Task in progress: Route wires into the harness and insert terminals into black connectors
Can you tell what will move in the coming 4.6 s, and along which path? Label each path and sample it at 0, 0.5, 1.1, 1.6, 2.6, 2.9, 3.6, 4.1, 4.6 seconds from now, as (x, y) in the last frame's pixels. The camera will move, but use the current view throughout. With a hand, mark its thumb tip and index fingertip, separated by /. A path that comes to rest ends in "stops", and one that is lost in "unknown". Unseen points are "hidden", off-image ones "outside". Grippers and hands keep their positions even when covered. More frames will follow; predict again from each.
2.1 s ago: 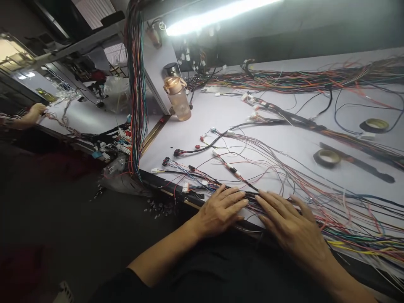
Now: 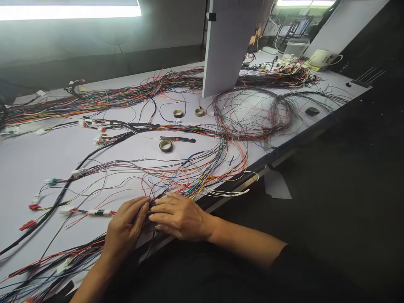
multicolored wire harness bundle: (146, 221) (151, 220) (152, 222) (153, 217) (154, 217) (155, 215) (156, 216) (158, 212) (148, 221)
thin wire with small white plug: hidden hidden hidden hidden hidden hidden hidden (57, 185) (21, 171)
left hand: (148, 210)/(151, 202) (151, 213)/(156, 207) (150, 217)/(153, 211) (151, 218)/(152, 211) (151, 219)/(153, 213) (153, 219)/(153, 213) (154, 220)/(155, 213) (156, 218)/(156, 214) (28, 208)/outside
right hand: (154, 229)/(150, 218) (187, 186)/(182, 183) (147, 202)/(151, 199) (140, 170)/(139, 169) (133, 185)/(133, 180) (117, 183)/(115, 174) (110, 178)/(110, 175) (37, 194)/(55, 194) outside/(22, 179)

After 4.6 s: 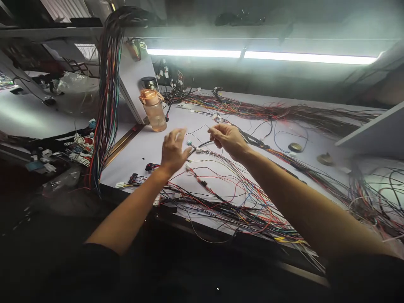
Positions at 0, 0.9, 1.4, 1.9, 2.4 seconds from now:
thin wire with small white plug: (202, 127) (211, 170) (208, 192) (201, 167) (187, 151)
left hand: (193, 148)/(190, 132) (178, 171)/(177, 174) (166, 191)/(169, 192) (170, 159)/(170, 159) (157, 152)/(160, 145)
right hand: (206, 127)/(211, 134) (255, 183)/(254, 186) (267, 213)/(264, 211) (277, 200)/(275, 200) (257, 213)/(252, 202)

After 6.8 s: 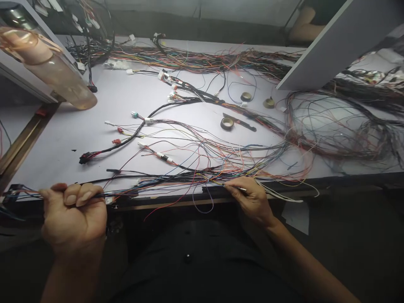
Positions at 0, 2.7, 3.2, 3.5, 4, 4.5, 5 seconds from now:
right hand: (228, 190)/(225, 188) (154, 196)/(158, 165) (179, 179)/(186, 177) (183, 177)/(190, 177) (209, 155)/(199, 157) (215, 158)/(209, 154) (207, 160)/(201, 159)

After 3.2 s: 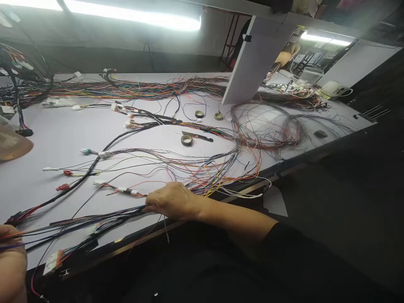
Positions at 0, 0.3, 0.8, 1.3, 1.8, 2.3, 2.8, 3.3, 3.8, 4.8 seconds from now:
red wire with metal terminal: hidden hidden hidden hidden (169, 182) (170, 170) (168, 164) (165, 158) (164, 168) (162, 187)
right hand: (144, 211)/(153, 206) (150, 207)/(159, 204) (165, 179)/(159, 183) (175, 179)/(171, 176) (175, 181)/(169, 182) (172, 174)/(175, 173) (169, 164)/(177, 165) (163, 158)/(170, 156) unknown

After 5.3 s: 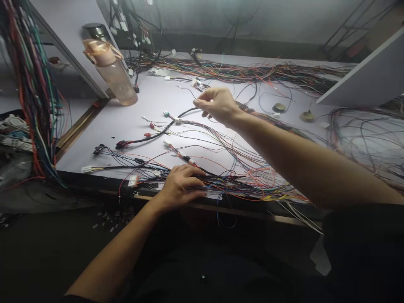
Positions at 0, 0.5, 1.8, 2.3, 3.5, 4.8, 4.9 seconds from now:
taped cable with black connector: (163, 132) (163, 132) (163, 132) (163, 132) (159, 127) stops
red wire with metal terminal: (194, 100) (87, 75) (135, 143) (138, 140) (153, 134) stops
left hand: (206, 193)/(204, 188) (208, 198)/(204, 190) (79, 154)/(79, 148) (97, 162)/(102, 160) (121, 137)/(115, 125) (120, 138)/(112, 124) (120, 138)/(112, 124)
right hand: (193, 103)/(196, 107) (78, 74)/(86, 79) (134, 143)/(138, 146) (139, 147)/(138, 144) (158, 131)/(159, 134) stops

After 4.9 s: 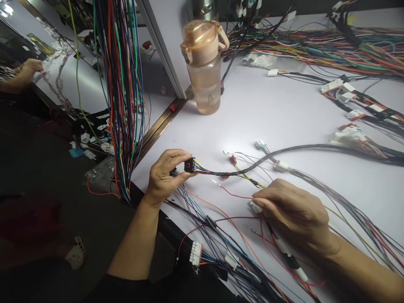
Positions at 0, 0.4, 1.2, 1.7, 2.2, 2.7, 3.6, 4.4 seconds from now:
multicolored wire harness bundle: (278, 290) (278, 290) (278, 290) (278, 290) outside outside outside outside
taped cable with black connector: (251, 168) (248, 162) (250, 156) stops
left hand: (194, 173)/(190, 156) (193, 166)/(193, 152) (154, 205)/(160, 190) outside outside outside unknown
right hand: (256, 198)/(255, 204) (254, 199)/(252, 202) (335, 216)/(305, 185) unknown

